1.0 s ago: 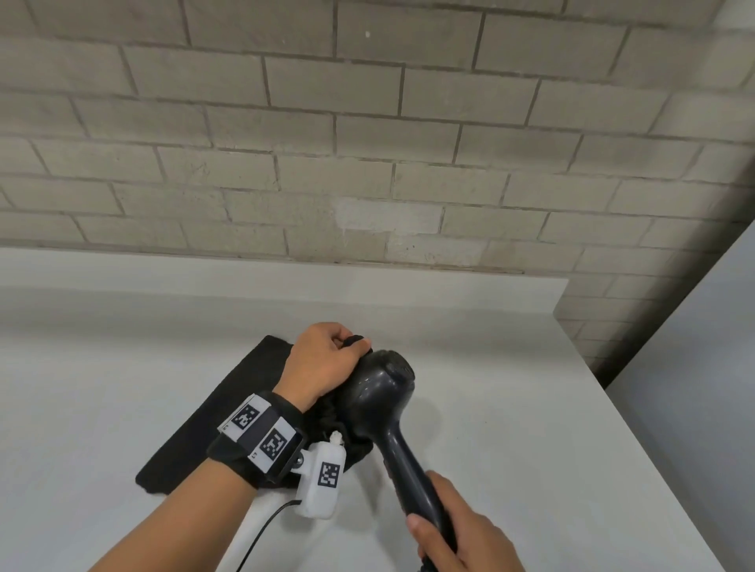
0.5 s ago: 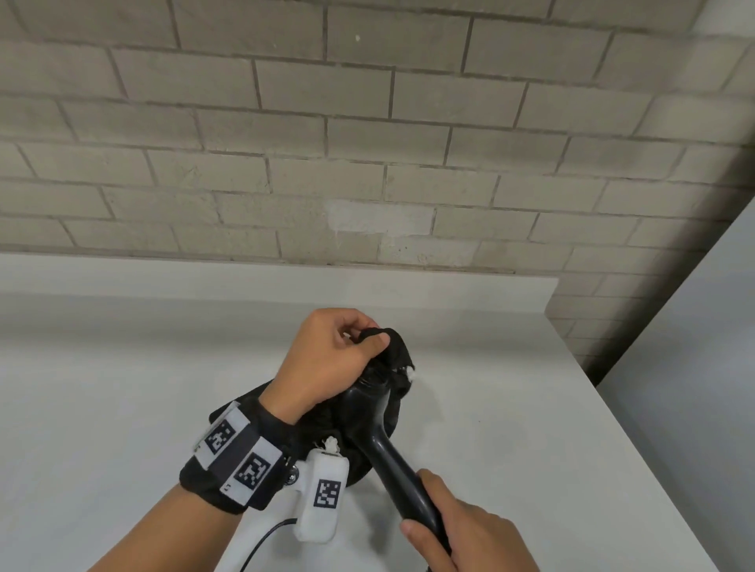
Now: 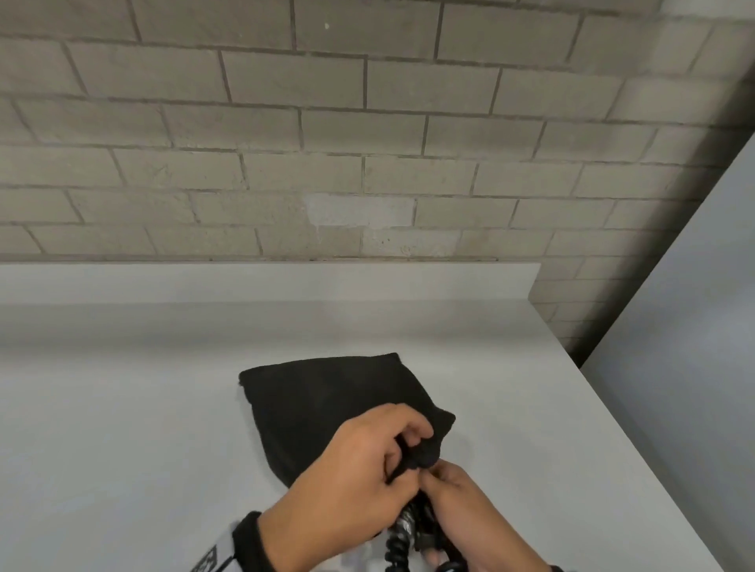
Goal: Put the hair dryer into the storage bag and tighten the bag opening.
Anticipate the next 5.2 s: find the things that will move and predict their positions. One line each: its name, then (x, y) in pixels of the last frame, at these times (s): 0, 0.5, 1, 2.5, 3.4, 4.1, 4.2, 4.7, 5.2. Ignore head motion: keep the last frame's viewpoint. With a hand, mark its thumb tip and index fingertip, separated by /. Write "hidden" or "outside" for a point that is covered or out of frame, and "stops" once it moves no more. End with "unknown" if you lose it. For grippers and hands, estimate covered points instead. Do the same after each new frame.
black hair dryer with coiled cord: (419, 519) (392, 508) (382, 486) hidden hidden hidden hidden hidden hidden
black drawstring storage bag: (330, 407) (365, 401) (373, 396) (382, 406) (390, 427) (390, 441) (389, 442) (388, 439) (388, 417)
left hand: (412, 468)/(436, 440) (343, 479)/(348, 477) (336, 500)/(345, 496) (405, 517)/(421, 505) (377, 543)/(355, 530) (308, 534)/(293, 551) (300, 538)/(281, 553) (266, 520)/(243, 537) (404, 460)/(395, 464)
right hand: (401, 467)/(387, 480) (399, 440)/(384, 458) (399, 439)/(381, 443) (370, 474)/(366, 485) (454, 512)/(479, 484) outside/(497, 562) outside/(512, 568) outside (408, 468)/(411, 446)

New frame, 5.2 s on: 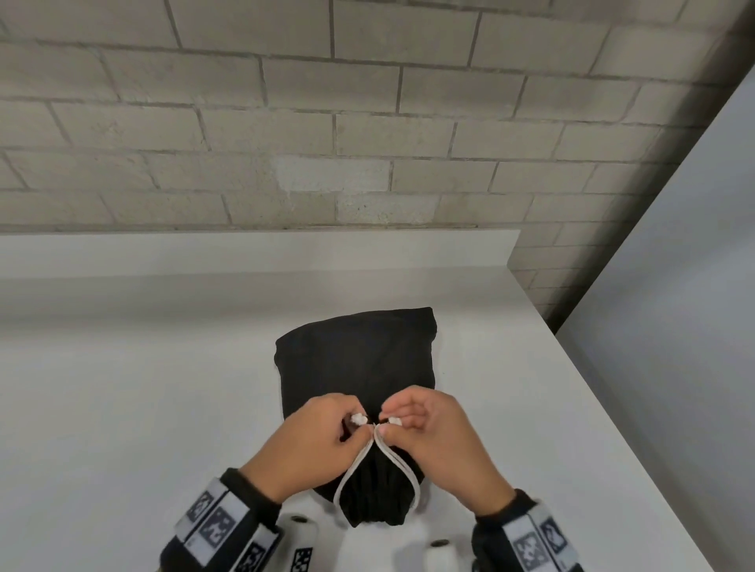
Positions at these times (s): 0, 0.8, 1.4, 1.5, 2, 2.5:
black drawstring storage bag: (360, 383) (361, 397) (303, 339) (287, 325) (249, 304) (255, 307)
left hand: (375, 425)/(367, 428) (366, 463)/(356, 433) (290, 381)/(287, 360) (271, 360)/(267, 341) (235, 329)/(224, 317) (221, 319)/(184, 323)
right hand: (379, 432)/(382, 410) (363, 429)/(366, 410) (292, 374)/(300, 349) (270, 357)/(281, 334) (234, 325)/(257, 313) (271, 314)/(298, 309)

